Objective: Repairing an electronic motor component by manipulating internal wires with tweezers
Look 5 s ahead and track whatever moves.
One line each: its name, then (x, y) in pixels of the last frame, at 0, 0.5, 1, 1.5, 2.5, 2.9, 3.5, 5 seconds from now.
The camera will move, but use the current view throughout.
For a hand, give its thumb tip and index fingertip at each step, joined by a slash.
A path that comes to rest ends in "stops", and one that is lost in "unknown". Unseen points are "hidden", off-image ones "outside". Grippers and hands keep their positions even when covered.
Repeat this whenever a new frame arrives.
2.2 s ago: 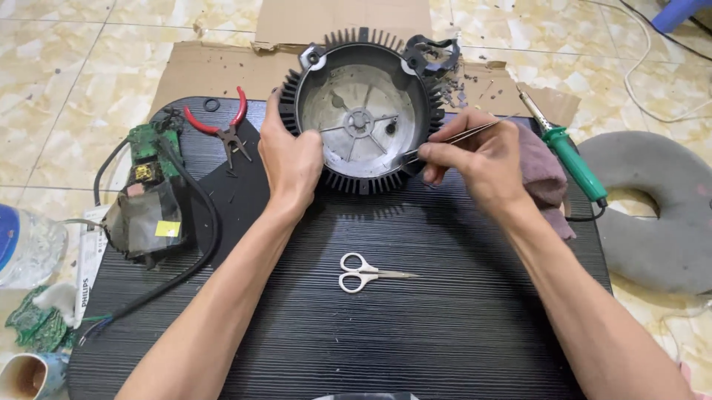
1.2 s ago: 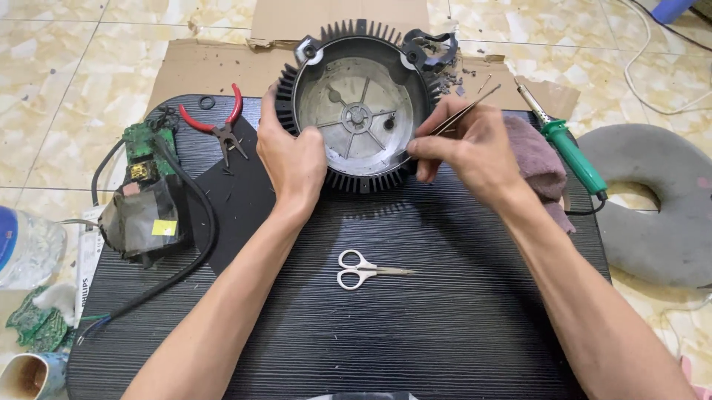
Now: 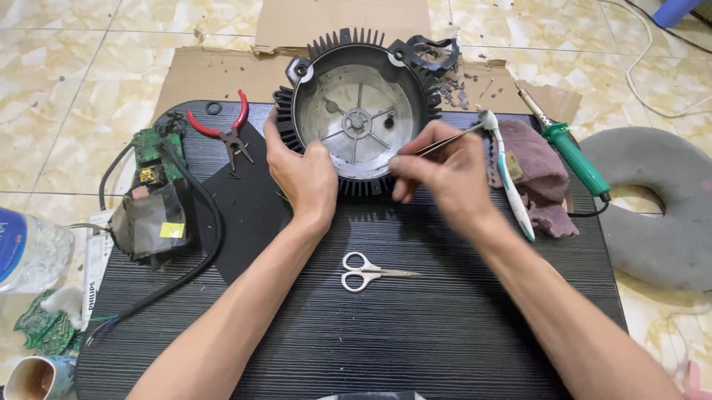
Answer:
metal tweezers: (439, 143) (445, 136) (417, 160) (423, 165) (425, 167) (421, 169) (439, 157) (424, 168)
left hand: (311, 150)/(276, 105) (310, 142)/(273, 118) (304, 135)/(282, 101) (296, 143)/(272, 110) (301, 146)/(274, 114) (302, 146)/(273, 115) (300, 145)/(273, 111) (312, 141)/(277, 112)
right hand: (389, 164)/(398, 156) (399, 155)/(406, 148) (378, 166)/(387, 160) (384, 167)/(394, 160) (378, 169)/(391, 166) (374, 172)/(384, 166) (403, 156)/(414, 155) (381, 168)/(390, 165)

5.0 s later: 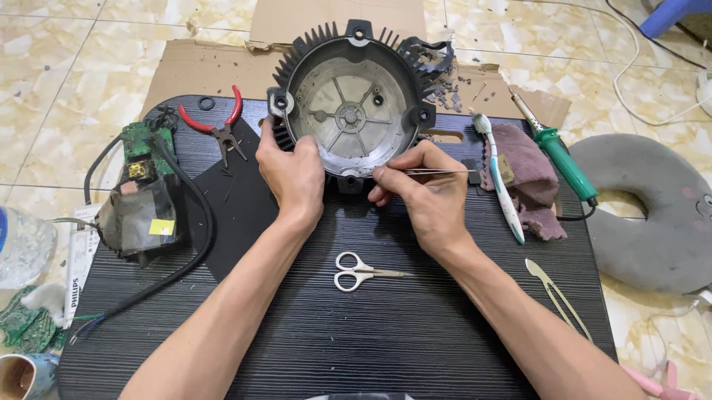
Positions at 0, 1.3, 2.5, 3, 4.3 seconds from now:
metal tweezers: (421, 171) (411, 176) (433, 172) (417, 171) (449, 166)
right hand: (377, 170)/(387, 167) (365, 175)/(376, 170) (393, 169)/(405, 167) (368, 171)/(381, 169) (398, 164)/(411, 164)

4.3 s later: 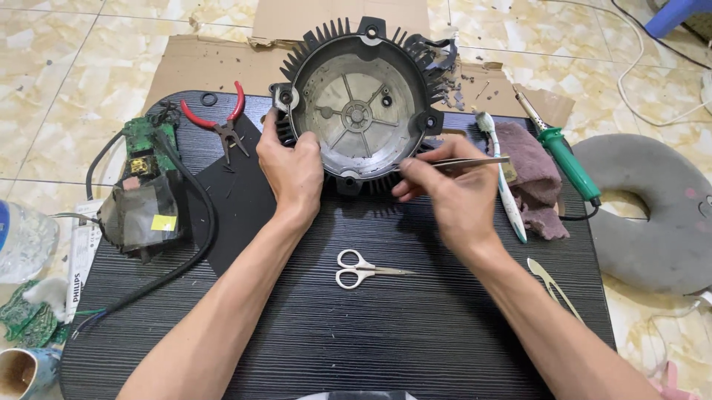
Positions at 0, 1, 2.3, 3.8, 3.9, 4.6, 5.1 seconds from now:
metal tweezers: (453, 163) (449, 152) (443, 186) (427, 177) (432, 171) (426, 176) (446, 166)
right hand: (402, 162)/(415, 161) (403, 160)/(413, 154) (395, 172)/(405, 172) (377, 173)/(392, 170) (381, 171)/(397, 168) (376, 171)/(388, 170) (395, 165)/(408, 164)

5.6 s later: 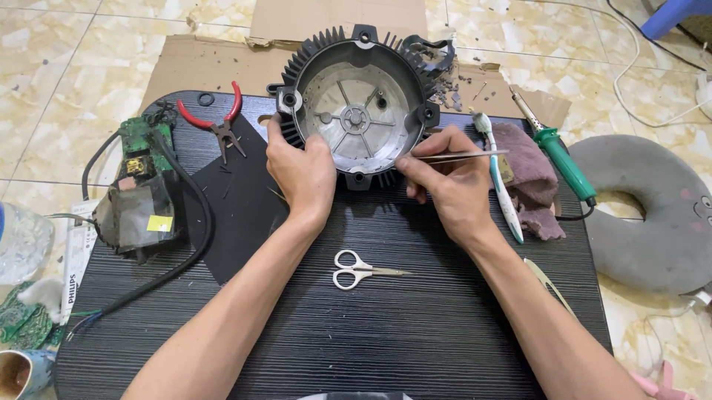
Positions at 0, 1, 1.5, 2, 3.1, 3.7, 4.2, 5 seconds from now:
metal tweezers: (451, 157) (438, 174) (448, 158) (422, 174) (401, 150) (398, 147) (415, 164) (402, 186)
left hand: (306, 146)/(280, 112) (308, 144)/(282, 113) (306, 145)/(279, 114) (308, 143)/(280, 111) (305, 138)/(280, 101) (305, 140)/(280, 100) (304, 145)/(266, 100) (307, 115)/(267, 95)
right hand: (400, 162)/(417, 155) (382, 170)/(399, 166) (401, 157)/(415, 154) (380, 176)/(384, 165) (369, 164)/(377, 153) (368, 165)/(375, 153) (372, 176)/(376, 158) (376, 196)/(369, 187)

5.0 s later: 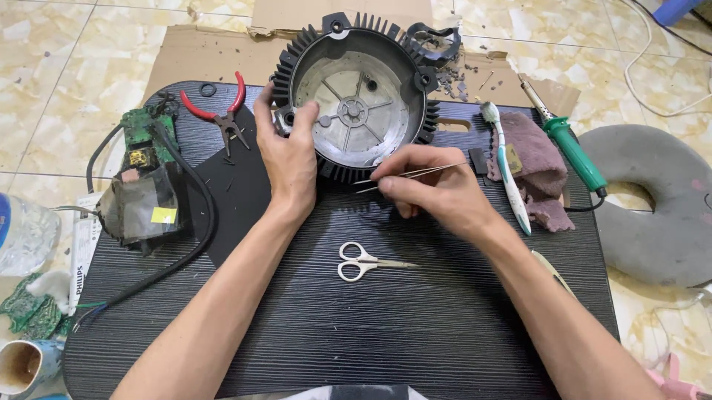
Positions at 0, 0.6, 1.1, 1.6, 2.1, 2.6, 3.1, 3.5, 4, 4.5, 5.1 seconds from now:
metal tweezers: (409, 176) (365, 164) (350, 159) (350, 161) (353, 159) (351, 159) (351, 160) (382, 169) (365, 172) (374, 174) (351, 160)
left hand: (311, 104)/(270, 83) (289, 94)/(275, 84) (287, 115)/(274, 99) (291, 90)/(275, 100) (289, 89)/(281, 87) (304, 119)/(287, 94) (304, 121)/(285, 94) (307, 126)/(294, 96) (304, 127)/(296, 102) (311, 122)/(296, 98) (306, 82)/(311, 92)
right hand: (383, 187)/(376, 177) (367, 172)/(353, 162) (324, 157)/(326, 179) (324, 154)/(327, 178) (329, 153)/(332, 177) (326, 159)/(334, 180) (332, 166)/(342, 188) (371, 177)/(380, 195) (354, 179)/(367, 198) (363, 183)/(377, 202) (330, 164)/(343, 189)

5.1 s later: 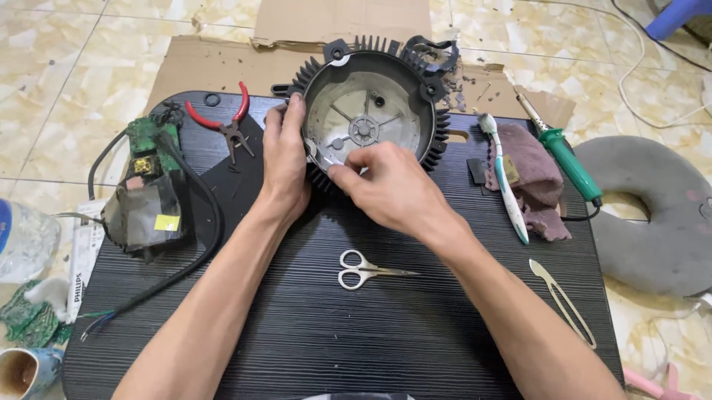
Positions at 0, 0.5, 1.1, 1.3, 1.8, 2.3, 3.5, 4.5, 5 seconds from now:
round black finned motor housing: (366, 119) (370, 117) (370, 123) (371, 122) (375, 124) (376, 121) (355, 112) (340, 110) (342, 109)
metal tweezers: (354, 169) (364, 174) (362, 176) (391, 187) (386, 188) (388, 178) (409, 164) (411, 155) (406, 159)
left hand: (311, 93)/(314, 102) (303, 101)/(305, 111) (305, 105)/(305, 113) (306, 100)/(307, 106) (311, 96)/(313, 104) (329, 127)/(297, 89) (317, 153)/(270, 97) (299, 153)/(248, 103) (303, 154)/(254, 103)
right hand: (334, 173)/(345, 197) (345, 179)/(360, 206) (340, 183)/(357, 207) (381, 195)/(395, 216) (370, 194)/(389, 215) (378, 190)/(351, 162) (367, 175)/(369, 162) (368, 173)/(373, 163) (362, 175)/(367, 165)

